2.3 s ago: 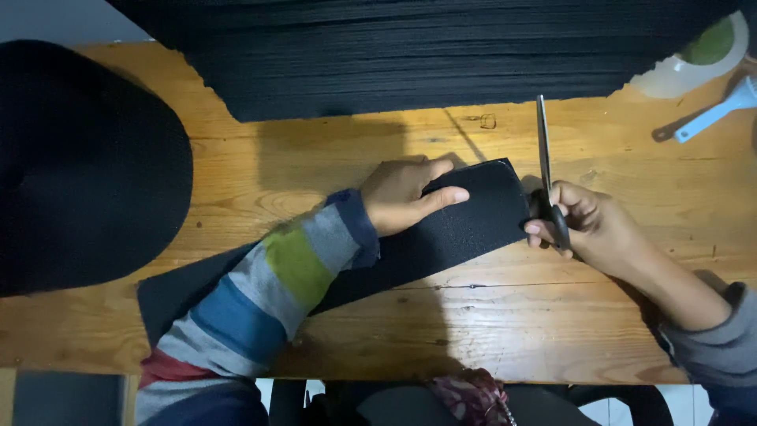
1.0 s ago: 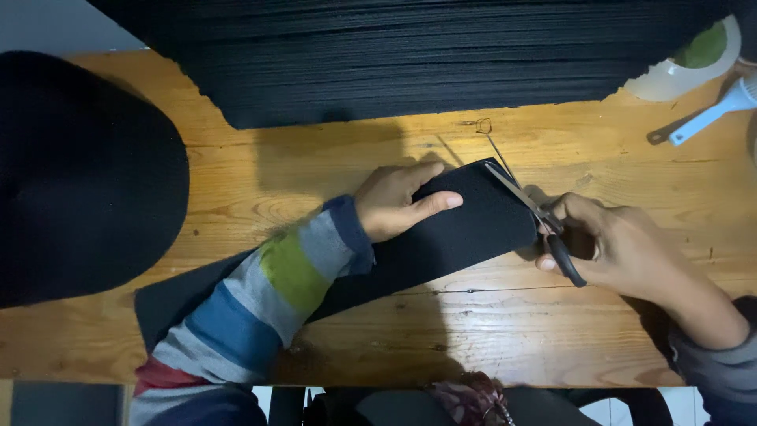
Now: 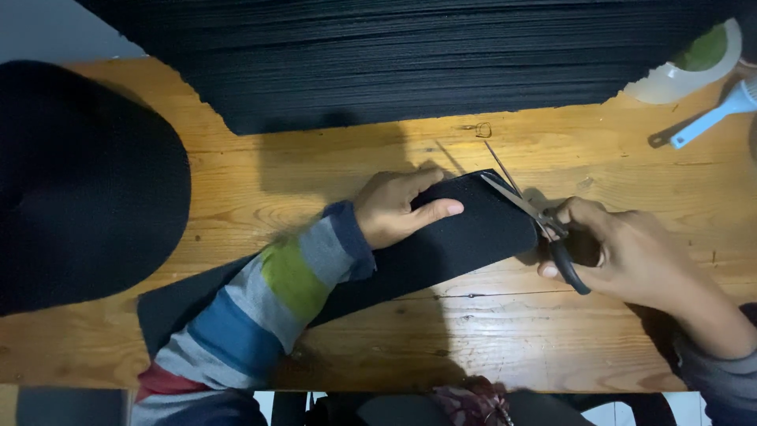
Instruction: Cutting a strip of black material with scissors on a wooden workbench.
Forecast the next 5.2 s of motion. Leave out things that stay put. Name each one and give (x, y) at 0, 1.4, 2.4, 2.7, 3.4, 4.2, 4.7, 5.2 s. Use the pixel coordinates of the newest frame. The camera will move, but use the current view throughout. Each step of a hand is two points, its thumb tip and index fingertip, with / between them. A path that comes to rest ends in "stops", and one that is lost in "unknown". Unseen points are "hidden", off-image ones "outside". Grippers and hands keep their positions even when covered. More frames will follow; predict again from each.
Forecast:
right hand: (548, 275)/(560, 229) (537, 275)/(565, 249) (537, 271)/(568, 248) (536, 267)/(578, 246) (533, 270)/(569, 245) (541, 268)/(558, 227) (534, 260)/(550, 227) (538, 262)/(547, 231)

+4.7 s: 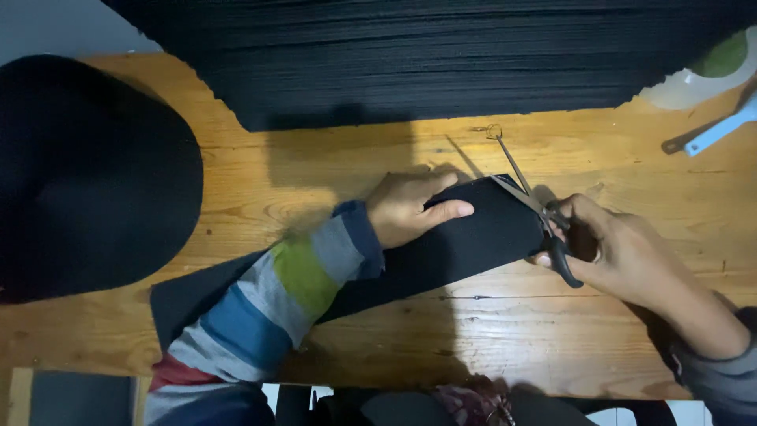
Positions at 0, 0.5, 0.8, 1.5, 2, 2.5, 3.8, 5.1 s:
black-handled scissors: (544, 217) (545, 218) (546, 218) (543, 220) (554, 225) (556, 227) (549, 229) (545, 228)
left hand: (467, 206)/(457, 193) (468, 204)/(443, 200) (460, 211)/(451, 179) (466, 211)/(441, 204) (466, 210)/(432, 205) stops
right hand: (541, 263)/(558, 231) (545, 265)/(555, 234) (547, 264)/(556, 226) (547, 269)/(564, 238) (553, 274)/(568, 234) (559, 272)/(569, 234) (549, 279)/(579, 259) (555, 278)/(577, 242)

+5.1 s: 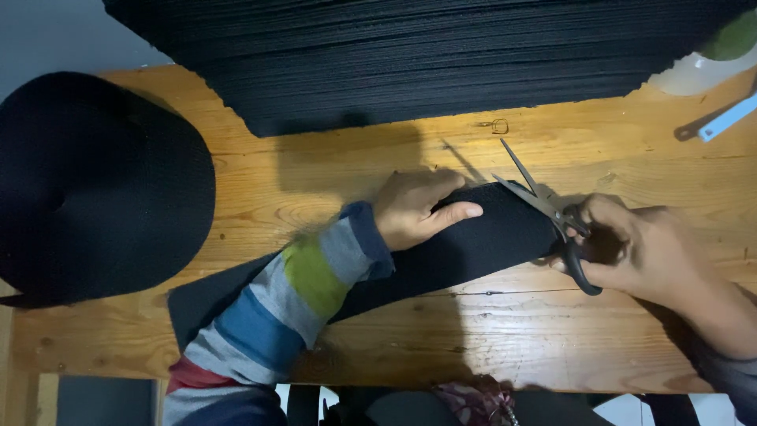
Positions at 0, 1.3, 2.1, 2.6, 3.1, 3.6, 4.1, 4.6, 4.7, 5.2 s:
right hand: (570, 270)/(590, 233) (572, 261)/(593, 240) (560, 259)/(587, 240) (550, 269)/(586, 244) (553, 267)/(579, 241) (550, 265)/(581, 238) stops

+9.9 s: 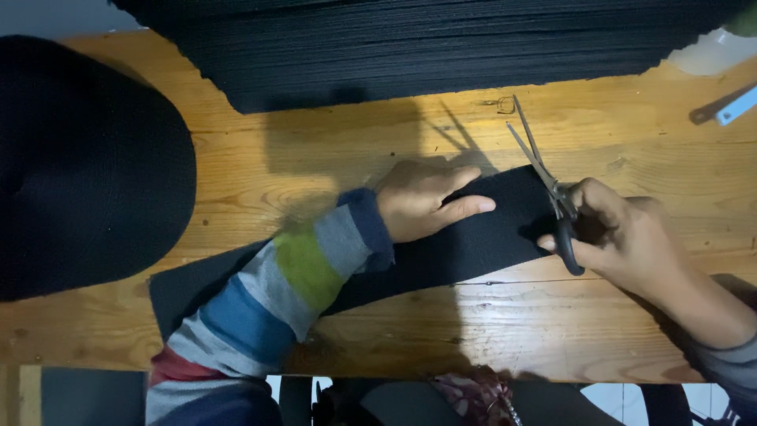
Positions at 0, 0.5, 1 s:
black-handled scissors: (554, 192) (551, 191) (573, 191)
right hand: (543, 248)/(580, 227) (543, 247)/(578, 228) (562, 235)/(573, 216)

